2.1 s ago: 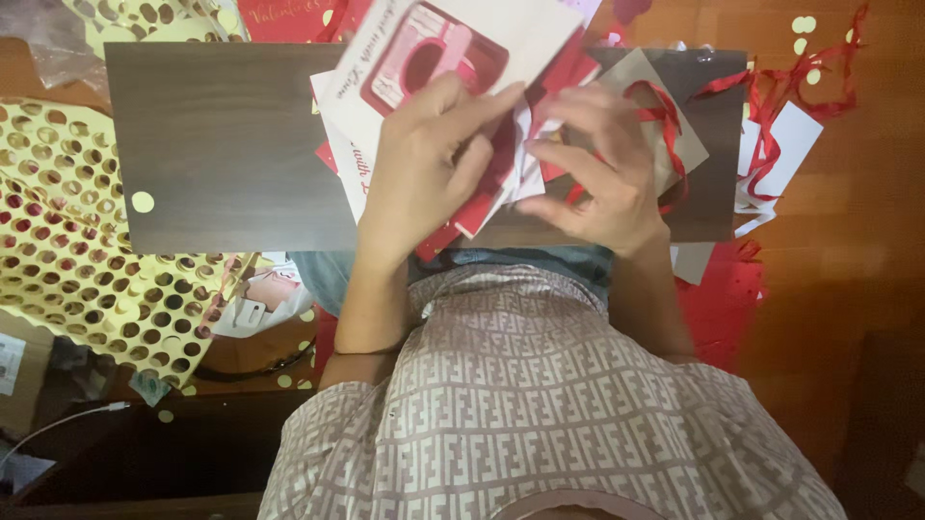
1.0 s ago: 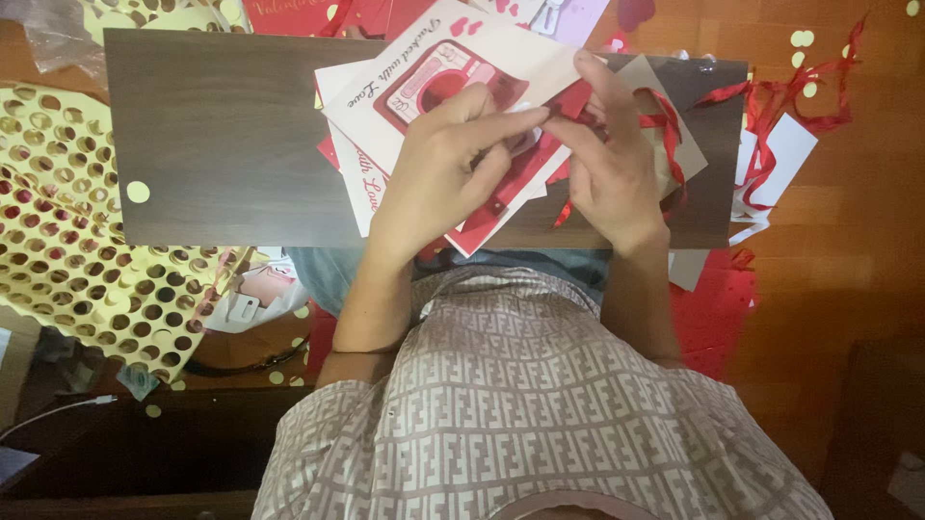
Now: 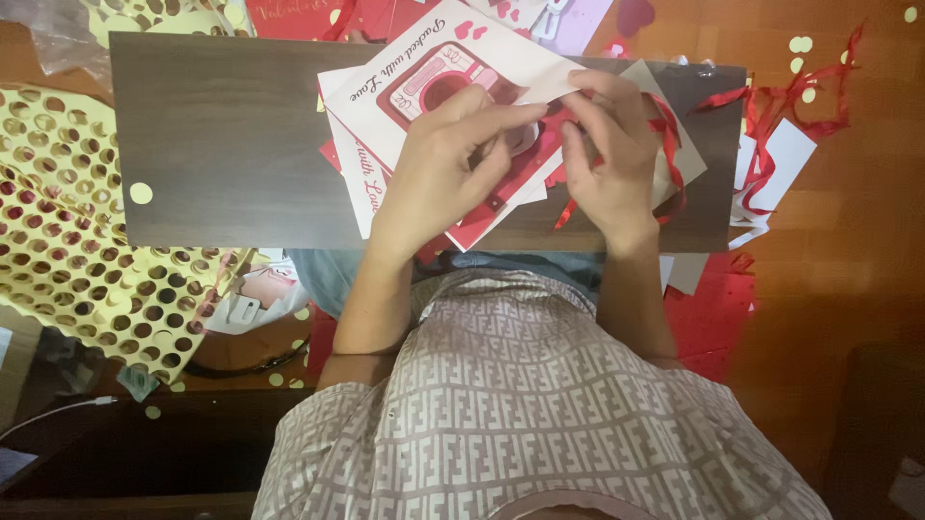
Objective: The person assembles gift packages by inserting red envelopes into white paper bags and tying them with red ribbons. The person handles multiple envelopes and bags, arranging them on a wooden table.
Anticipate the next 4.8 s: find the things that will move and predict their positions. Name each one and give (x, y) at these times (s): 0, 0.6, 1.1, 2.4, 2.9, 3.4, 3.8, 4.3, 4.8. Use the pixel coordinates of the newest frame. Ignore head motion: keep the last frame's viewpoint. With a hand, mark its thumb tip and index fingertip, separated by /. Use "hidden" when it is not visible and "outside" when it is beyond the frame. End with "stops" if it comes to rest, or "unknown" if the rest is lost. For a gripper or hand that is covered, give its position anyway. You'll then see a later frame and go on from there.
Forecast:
white and red printed paper gift bag: (460, 107) (452, 111) (496, 118) (481, 59) (479, 53) (465, 63) (462, 72) (468, 55) (488, 59)
red satin ribbon: (650, 100) (650, 100) (650, 100) (650, 100) (650, 100) (650, 100) (661, 118) (729, 116) (776, 100)
left hand: (505, 145)/(536, 109) (505, 147)/(540, 112) (411, 87)/(399, 50) (564, 106)/(527, 60) (544, 83)/(533, 84) (536, 79)/(523, 86) (534, 83)/(523, 88) (528, 86)/(519, 91) (545, 94)/(528, 103)
right hand: (568, 126)/(565, 96) (561, 128)/(559, 119) (631, 102)/(631, 105) (553, 139)/(551, 128) (546, 138)/(542, 130) (611, 167)/(606, 154) (574, 227)/(572, 208) (591, 194)/(601, 188) (572, 127)/(579, 121)

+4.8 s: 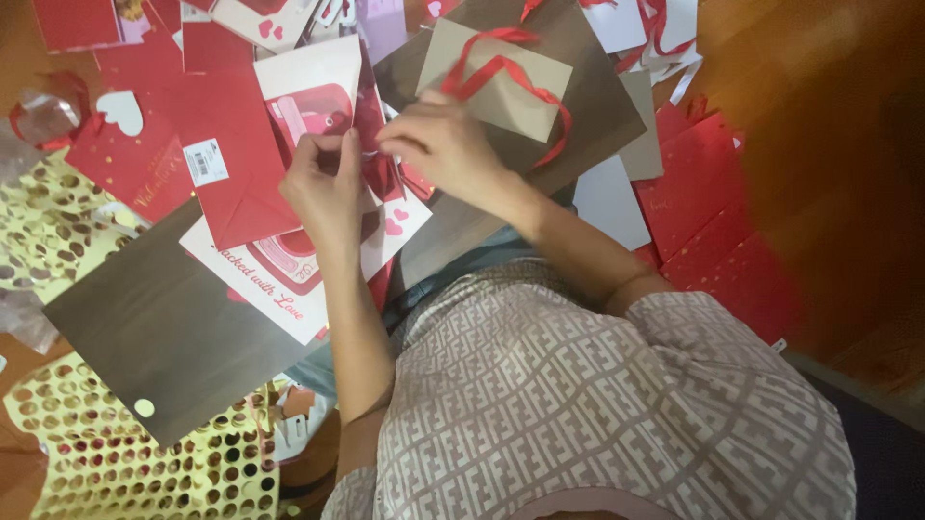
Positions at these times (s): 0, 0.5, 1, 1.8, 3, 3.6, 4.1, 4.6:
white and red printed paper gift bag: (277, 144) (275, 137) (280, 137) (277, 127) (313, 146) (279, 149) (296, 161) (293, 157)
red satin ribbon: (465, 55) (454, 48) (440, 61) (433, 72) hidden (351, 156) (361, 178) (402, 55)
right hand: (387, 147)/(388, 139) (378, 151)/(379, 145) (377, 153)/(378, 145) (375, 138)/(374, 110) (399, 130)/(392, 112) (376, 100)/(360, 62) (382, 106)/(370, 99) (452, 2)/(452, 8)

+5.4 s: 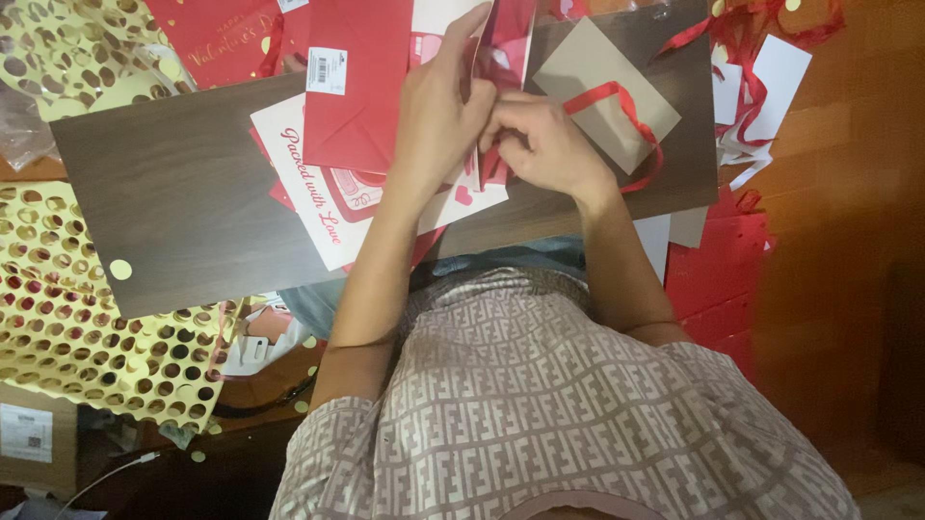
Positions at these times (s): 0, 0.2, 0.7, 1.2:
white and red printed paper gift bag: (405, 84) (399, 82) (392, 75) (399, 14)
left hand: (480, 83)/(479, 5) (481, 94)/(480, 6) (470, 82)/outside (498, 66)/(503, 17)
right hand: (512, 141)/(494, 138) (490, 146)/(483, 132) (513, 112)/(511, 70) (497, 64)/outside

